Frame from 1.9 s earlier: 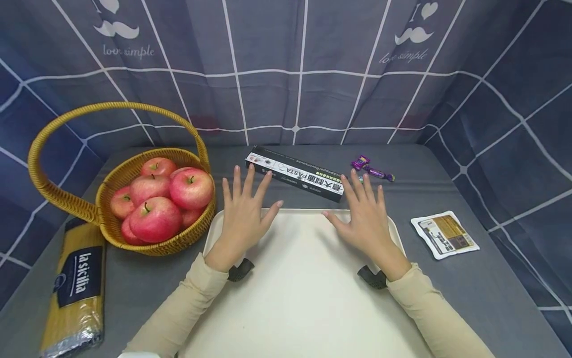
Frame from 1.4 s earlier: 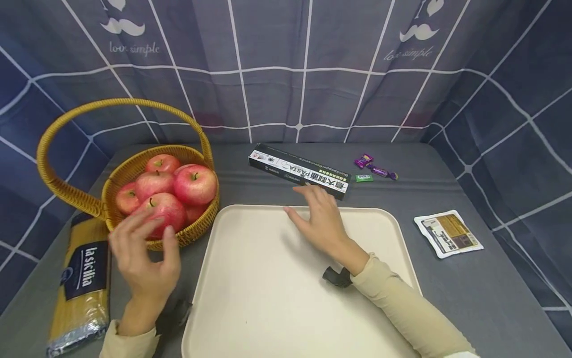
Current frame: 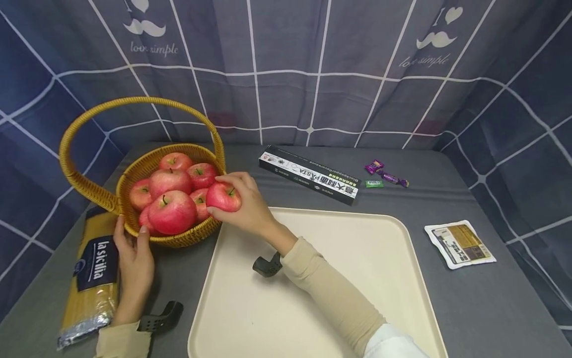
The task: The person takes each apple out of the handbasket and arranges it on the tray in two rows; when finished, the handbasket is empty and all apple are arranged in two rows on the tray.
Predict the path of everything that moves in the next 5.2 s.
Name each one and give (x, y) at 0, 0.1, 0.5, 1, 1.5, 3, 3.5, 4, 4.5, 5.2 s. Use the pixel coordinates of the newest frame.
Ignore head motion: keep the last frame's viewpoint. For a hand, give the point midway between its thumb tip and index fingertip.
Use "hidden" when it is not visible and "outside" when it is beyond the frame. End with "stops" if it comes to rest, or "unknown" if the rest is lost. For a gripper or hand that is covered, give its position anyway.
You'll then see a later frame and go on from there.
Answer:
red apple: (223, 198) (229, 202) (235, 223) (240, 224) stops
red apple: (172, 212) (172, 212) (172, 212) (172, 212) (186, 207) (289, 226) stops
red apple: (170, 183) (170, 183) (170, 183) (170, 183) (170, 183) (170, 183) (163, 182) (246, 175) (352, 232) (350, 234)
right hand: (209, 196) (213, 202) (220, 223) (155, 208) (169, 211) (180, 188) (147, 177) (236, 178) (344, 237) (213, 188)

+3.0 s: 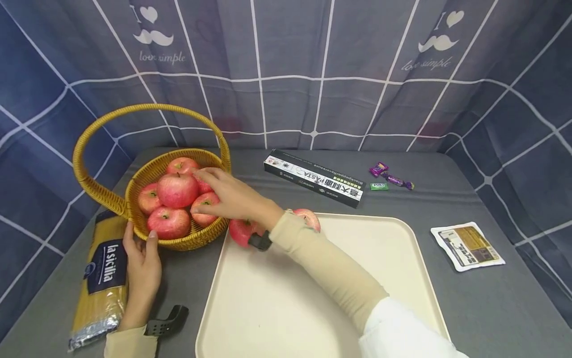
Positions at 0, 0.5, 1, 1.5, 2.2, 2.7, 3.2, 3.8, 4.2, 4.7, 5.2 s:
red apple: (178, 190) (171, 185) (252, 176) (357, 233) stops
red apple: (206, 209) (206, 209) (206, 209) (206, 209) (206, 209) (200, 210) (277, 180) (416, 240) (405, 242) stops
right hand: (188, 191) (156, 181) (242, 181) (350, 239) (219, 190) (186, 210) (266, 182) (405, 241) (395, 244) (383, 218) (208, 200)

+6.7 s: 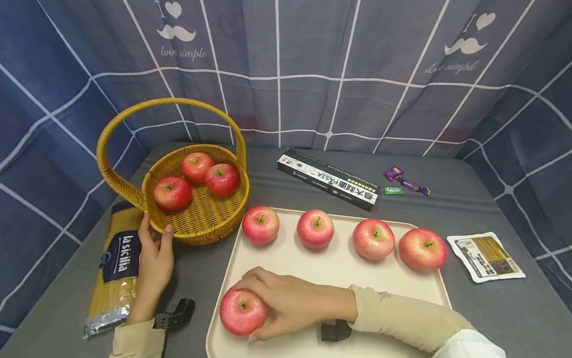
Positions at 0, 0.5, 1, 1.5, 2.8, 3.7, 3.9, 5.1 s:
red apple: (222, 180) (222, 180) (222, 181) (207, 199) (316, 312) stops
red apple: (173, 194) (173, 194) (173, 194) (173, 194) (173, 194) (173, 194) (173, 194) (178, 217)
right hand: (237, 316) (224, 179) (207, 159) (195, 197) (312, 324) (250, 220) (213, 183) (162, 212)

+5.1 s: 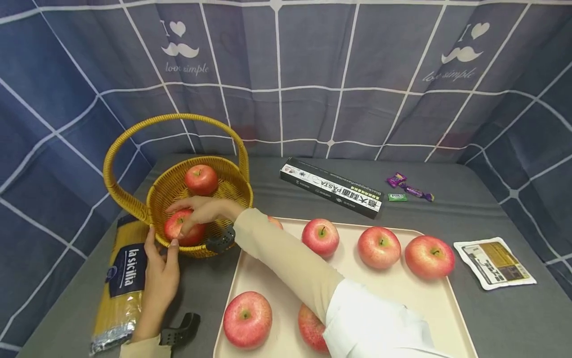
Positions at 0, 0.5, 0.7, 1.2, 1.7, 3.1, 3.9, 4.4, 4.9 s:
red apple: (183, 228) (262, 208) (342, 250) (394, 335) (398, 340) hidden hidden hidden (397, 338)
red apple: (201, 180) (201, 180) (201, 180) (201, 180) (201, 180) (198, 180) (187, 188) (190, 233) (261, 210)
right hand: (168, 223) (254, 210) (334, 254) (387, 348) (392, 354) (188, 176) (188, 180) (164, 239) (240, 222)

